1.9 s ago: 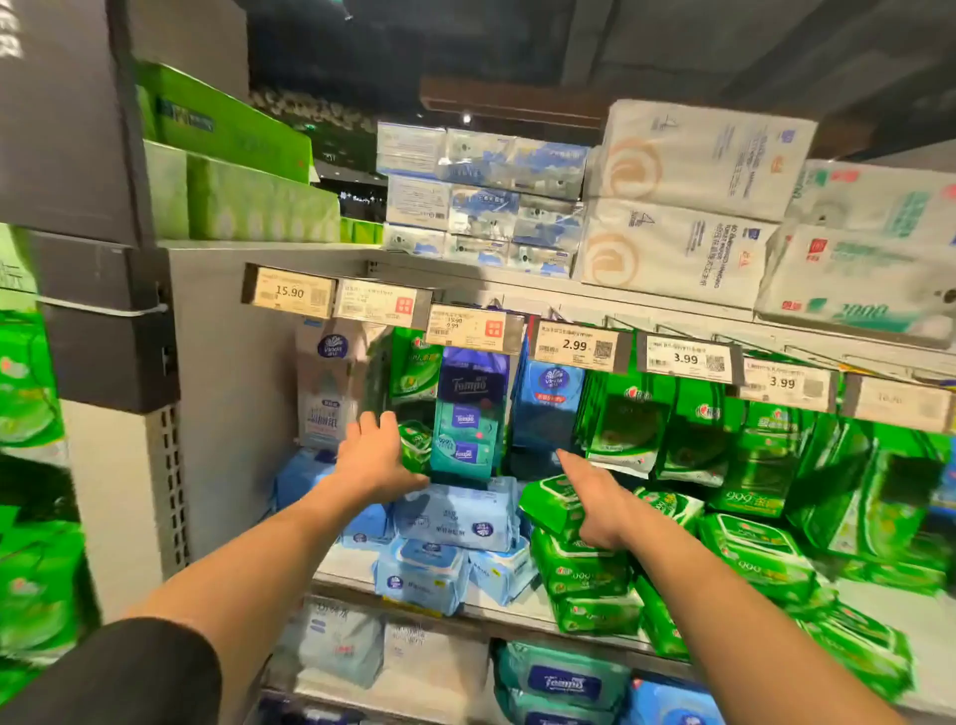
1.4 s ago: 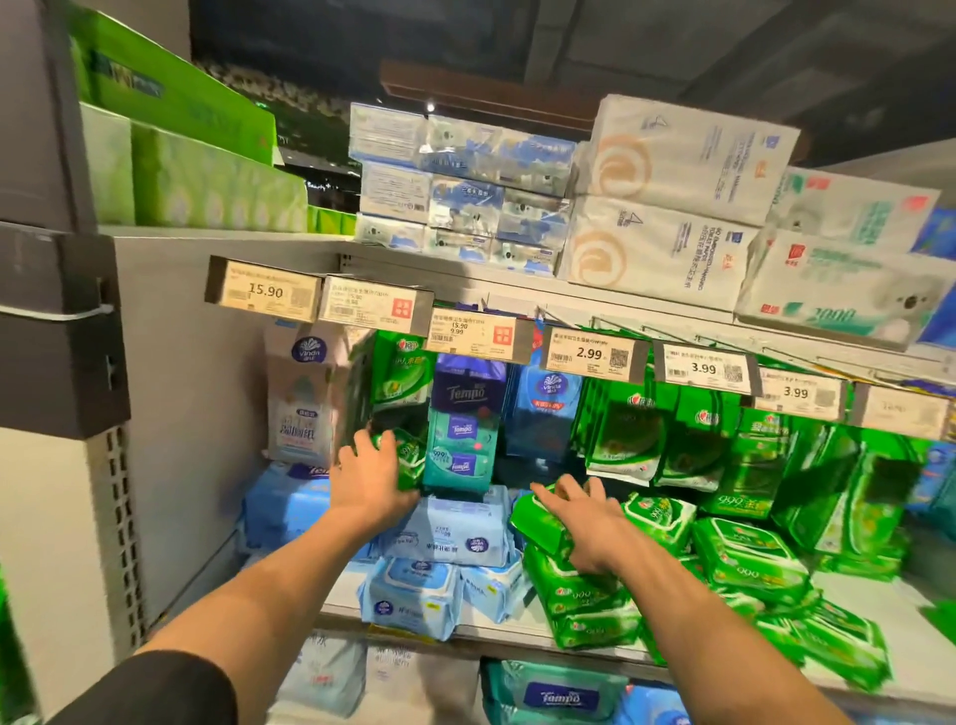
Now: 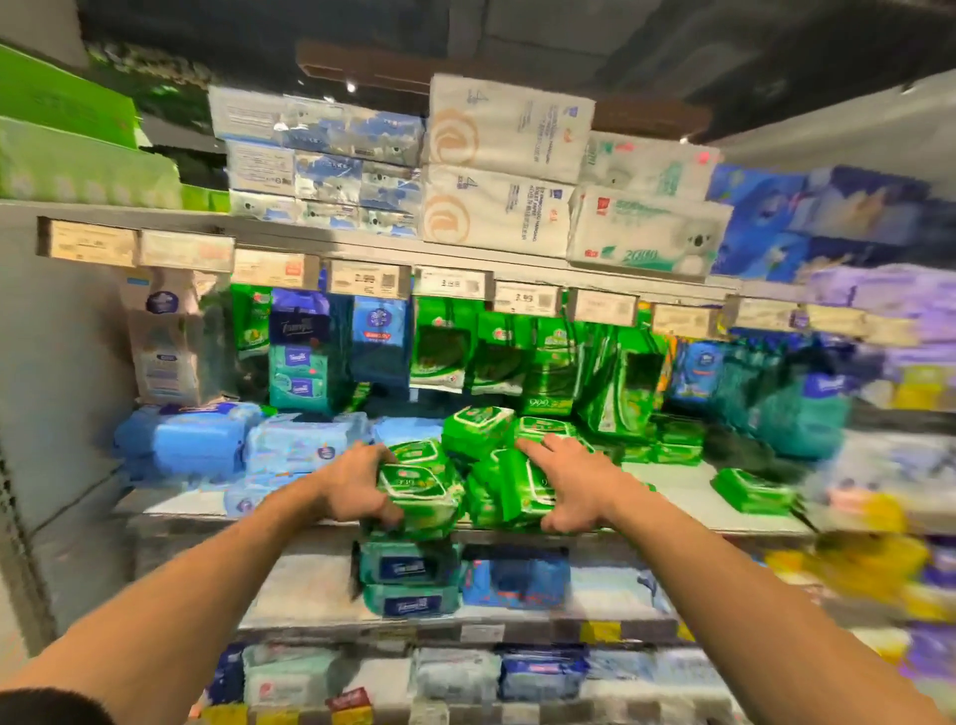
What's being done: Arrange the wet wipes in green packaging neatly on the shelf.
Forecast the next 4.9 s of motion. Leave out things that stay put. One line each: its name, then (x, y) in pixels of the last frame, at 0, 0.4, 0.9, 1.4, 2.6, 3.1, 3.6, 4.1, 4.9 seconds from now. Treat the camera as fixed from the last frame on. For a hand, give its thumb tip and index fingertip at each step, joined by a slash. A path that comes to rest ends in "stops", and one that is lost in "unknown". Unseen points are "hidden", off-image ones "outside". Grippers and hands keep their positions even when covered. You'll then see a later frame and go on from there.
green wet wipes pack: (420, 487) (645, 496) (681, 476) (664, 471) (647, 460) stops
green wet wipes pack: (526, 486) (725, 528) (745, 503) (708, 477) (678, 460) stops
left hand: (394, 524)/(396, 475) (654, 523)/(616, 460) (679, 489)/(663, 458) (668, 489)/(671, 445) (642, 468)/(638, 455) (659, 474)/(641, 463) (593, 509)/(573, 499) (497, 442)/(447, 418) (496, 436)/(456, 404)
right hand: (542, 526)/(519, 435) (757, 559)/(723, 471) (779, 525)/(743, 459) (735, 491)/(704, 441) (698, 465)/(674, 442) (689, 478)/(671, 448) (621, 476)/(630, 474) (542, 474)/(540, 425) (544, 461)/(533, 422)

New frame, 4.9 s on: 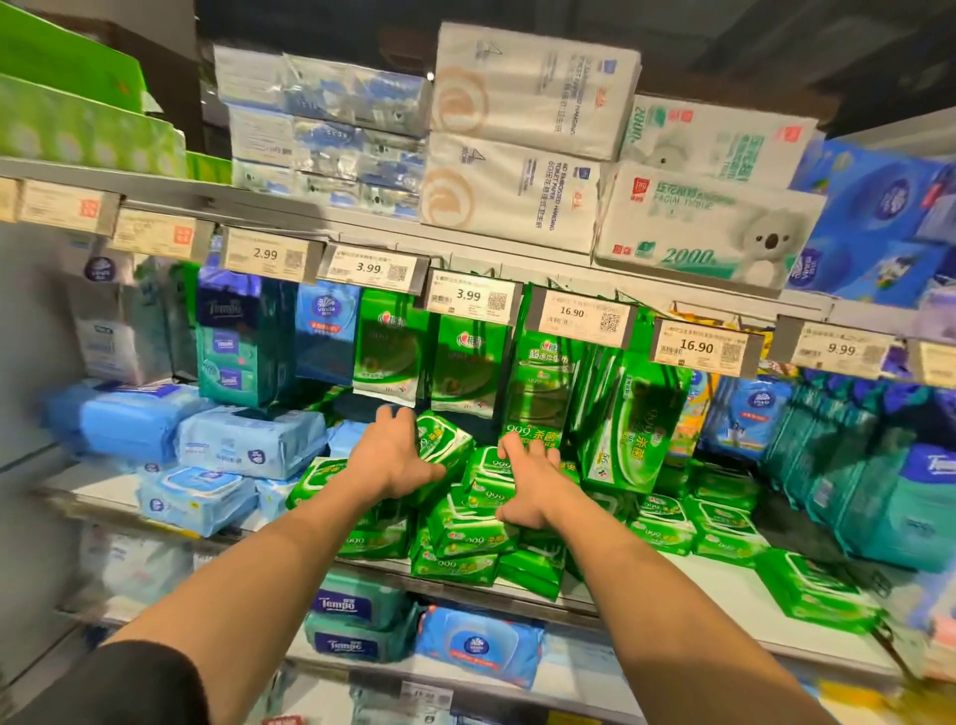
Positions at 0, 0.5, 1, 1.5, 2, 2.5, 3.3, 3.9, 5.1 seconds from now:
green wet wipes pack: (438, 447) (387, 449) (384, 475) (512, 500) (696, 596) (713, 521) (679, 496) (675, 498) (671, 501)
green wet wipes pack: (496, 478) (499, 472) (503, 476) (598, 565) (824, 629) (779, 593) (815, 592) (791, 577) (727, 506)
left hand: (448, 470)/(412, 421) (391, 470)/(363, 421) (376, 500)/(371, 437) (510, 539)/(513, 457) (721, 639)/(698, 541) (730, 553)/(720, 496) (679, 508)/(681, 480) (672, 512)/(713, 493) (670, 584)/(672, 555)
right hand: (506, 511)/(502, 457) (501, 506)/(503, 450) (501, 510)/(507, 450) (600, 604)/(604, 529) (840, 686)/(838, 614) (790, 630)/(788, 562) (827, 627)/(824, 559) (805, 595)/(796, 541) (740, 526)/(732, 485)

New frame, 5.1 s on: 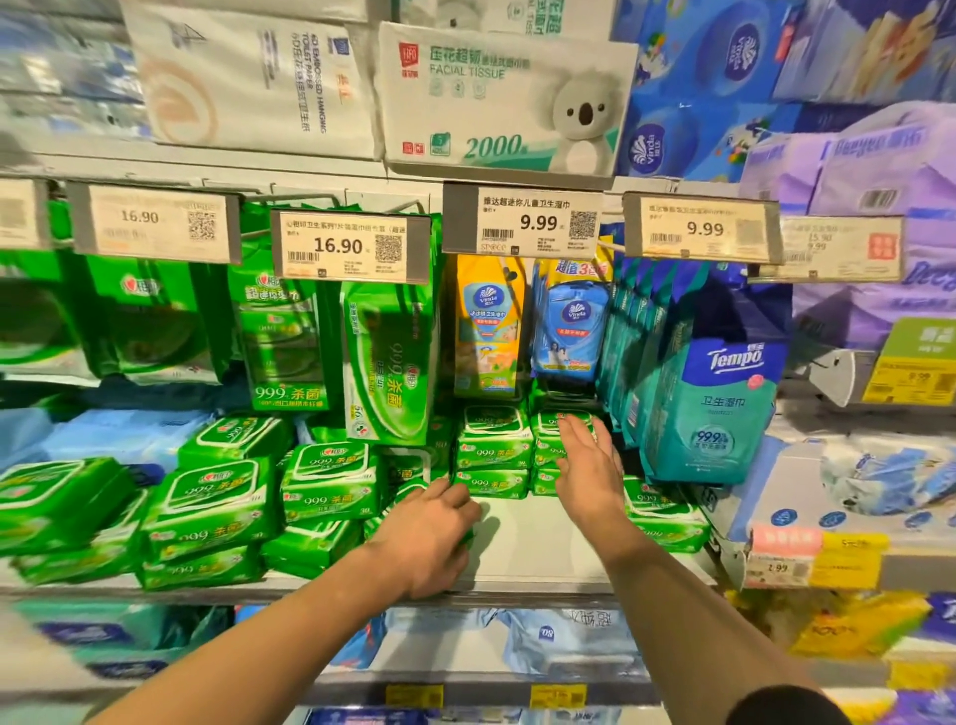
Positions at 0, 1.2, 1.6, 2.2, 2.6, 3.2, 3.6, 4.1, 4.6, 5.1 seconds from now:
green wet wipes pack: (60, 504) (60, 504) (83, 503) (101, 486) (89, 486) (99, 490) (270, 478) (431, 499) (479, 508) (518, 519)
green wet wipes pack: (209, 505) (209, 505) (214, 508) (226, 496) (210, 509) (294, 502) (582, 509) (651, 512) (651, 490) (648, 488)
left hand: (465, 544)/(479, 507) (208, 540)/(212, 500) (88, 547)/(73, 453) (77, 556)/(81, 453) (87, 533)/(83, 469) (111, 522)/(96, 476) (331, 512)/(303, 447) (485, 545)/(464, 479) (528, 545)/(506, 486) (562, 551)/(538, 492)
right hand: (572, 458)/(566, 413) (389, 531)/(400, 495) (193, 589)/(205, 500) (215, 549)/(199, 480) (209, 566)/(189, 493) (335, 579)/(284, 489) (615, 586)/(594, 497) (684, 564)/(668, 490) (612, 503)/(650, 496) (621, 506)/(659, 499)

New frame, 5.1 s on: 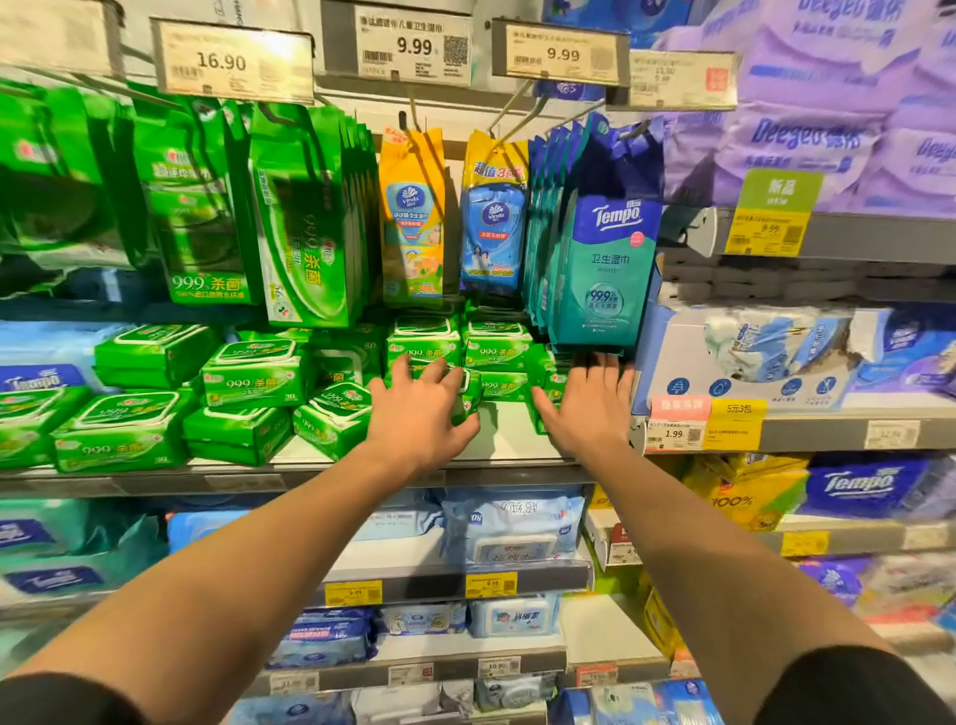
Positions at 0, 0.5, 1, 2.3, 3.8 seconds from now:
green wet wipes pack: (438, 392) (490, 397) (497, 400) (469, 409) (469, 409)
green wet wipes pack: (336, 417) (336, 417) (336, 417) (332, 422) (497, 370)
left hand: (478, 417)/(458, 372) (528, 420)/(506, 392) (533, 426)/(515, 387) (236, 407)/(226, 342) (309, 406)/(294, 337)
right hand: (538, 386)/(575, 384) (574, 442)/(598, 384) (551, 459)/(568, 400) (313, 442)/(355, 383) (455, 380)/(456, 338)

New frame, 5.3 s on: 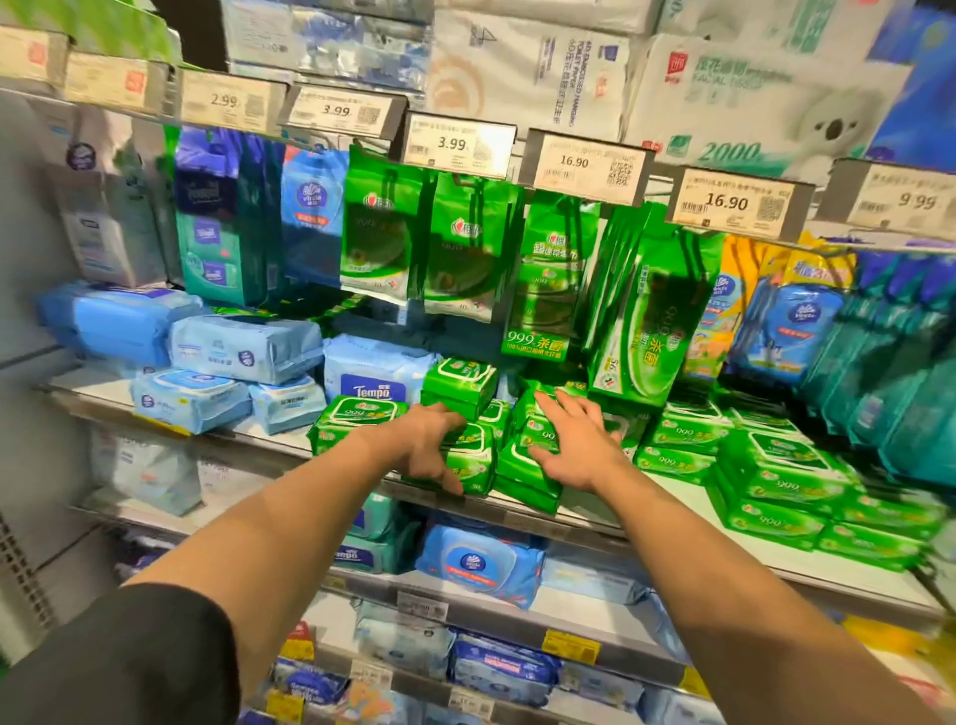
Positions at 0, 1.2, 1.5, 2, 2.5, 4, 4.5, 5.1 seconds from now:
green wet wipes pack: (538, 429) (676, 468) (669, 473) (682, 479) (690, 483) (697, 499) stops
green wet wipes pack: (459, 456) (520, 425) (538, 430) (545, 436) (596, 460) (704, 452) stops
left hand: (463, 493)/(461, 416) (522, 463)/(509, 400) (546, 468)/(532, 402) (553, 469)/(539, 400) (603, 500)/(578, 425) (711, 474)/(715, 421) (605, 458)/(602, 425) (432, 417)/(424, 370)
right hand: (528, 447)/(537, 389) (645, 478)/(660, 443) (632, 483)/(645, 449) (650, 490)/(667, 449) (681, 505)/(698, 462) (790, 579)/(780, 562) (658, 525)/(663, 499) (581, 480)/(514, 424)

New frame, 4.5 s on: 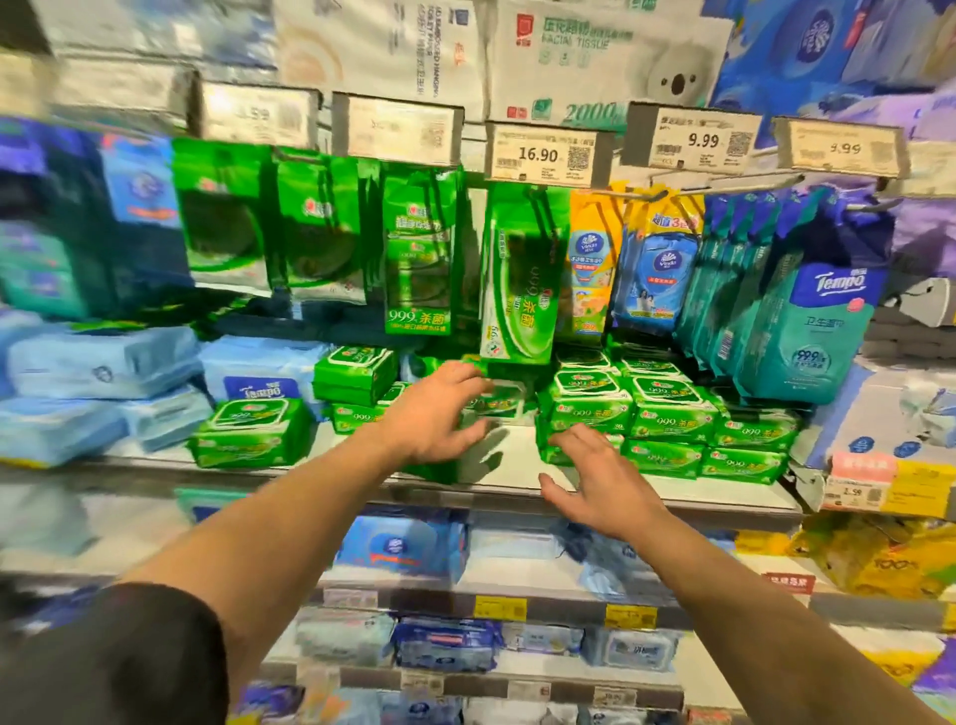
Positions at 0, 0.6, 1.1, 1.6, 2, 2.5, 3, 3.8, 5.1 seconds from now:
green wet wipes pack: (433, 465) (427, 444) (450, 439) (477, 422) (488, 428) (490, 430) (492, 428) (492, 429) (483, 441)
green wet wipes pack: (356, 374) (356, 374) (364, 367) (361, 375) (365, 373) (370, 375) (372, 373) (430, 399) (501, 397)
left hand: (488, 421)/(488, 390) (315, 407)/(304, 360) (378, 391)/(347, 351) (384, 400)/(367, 359) (368, 395)/(368, 359) (364, 396)/(368, 359) (382, 396)/(362, 355) (423, 429)/(428, 359) (456, 430)/(442, 369)
right hand: (540, 477)/(552, 452) (477, 447)/(406, 402) (459, 474)/(447, 407) (478, 454)/(470, 381) (491, 446)/(489, 401) (490, 453)/(490, 395) (479, 453)/(483, 396) (508, 444)/(513, 446) (488, 465)/(493, 461)

